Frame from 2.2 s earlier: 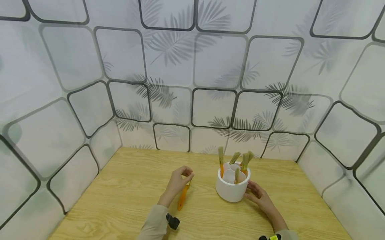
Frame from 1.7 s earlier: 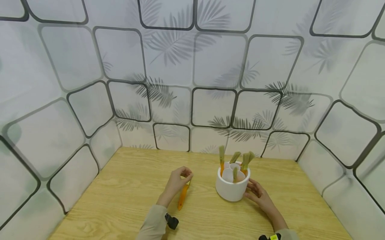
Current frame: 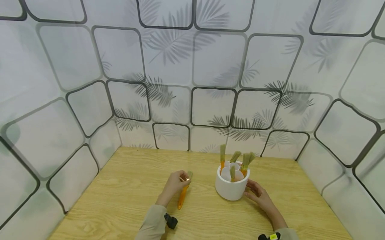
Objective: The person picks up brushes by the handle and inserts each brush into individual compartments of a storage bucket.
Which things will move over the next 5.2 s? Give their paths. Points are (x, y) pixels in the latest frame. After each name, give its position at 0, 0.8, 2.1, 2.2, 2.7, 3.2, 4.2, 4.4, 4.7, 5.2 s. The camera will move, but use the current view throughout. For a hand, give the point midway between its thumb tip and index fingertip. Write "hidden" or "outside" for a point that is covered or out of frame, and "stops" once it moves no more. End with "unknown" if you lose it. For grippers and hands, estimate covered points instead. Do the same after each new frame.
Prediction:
orange-handled paintbrush: (185, 190) (185, 190) (185, 189) (185, 189) (185, 190) (184, 190) (187, 186) (187, 184) (188, 182) (190, 180)
left hand: (189, 180) (189, 185) (185, 189) (185, 190) (185, 190) (184, 190) (186, 186) (187, 184) (189, 182) (190, 181)

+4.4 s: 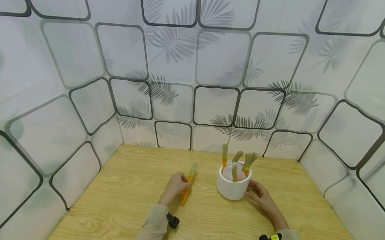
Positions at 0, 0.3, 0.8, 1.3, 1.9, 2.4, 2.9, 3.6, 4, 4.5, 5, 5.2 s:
orange-handled paintbrush: (189, 183) (190, 181) (191, 179) (193, 177) (196, 173) (198, 171) (200, 171) (201, 170) (203, 170) (205, 167) stops
left hand: (189, 183) (191, 181) (192, 180) (193, 178) (196, 174) (199, 173) (201, 172) (202, 172) (203, 171) (205, 170) stops

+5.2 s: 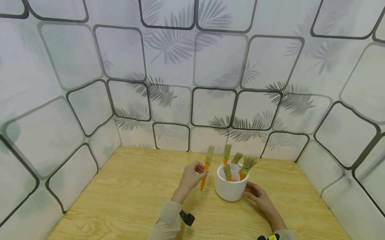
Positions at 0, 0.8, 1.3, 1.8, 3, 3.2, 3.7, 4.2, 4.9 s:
orange-handled paintbrush: (206, 169) (208, 167) (210, 165) (212, 163) (216, 158) (216, 158) (219, 157) stops
left hand: (206, 170) (209, 169) (210, 167) (212, 166) (216, 162) (217, 161) (219, 160) (220, 158) (221, 157)

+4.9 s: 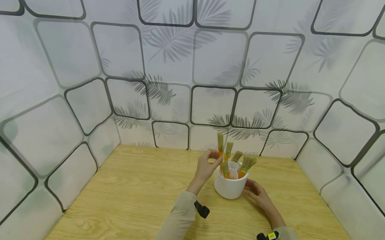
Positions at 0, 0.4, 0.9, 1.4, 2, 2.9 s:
orange-handled paintbrush: (221, 154) (221, 154) (222, 156) (225, 172) stops

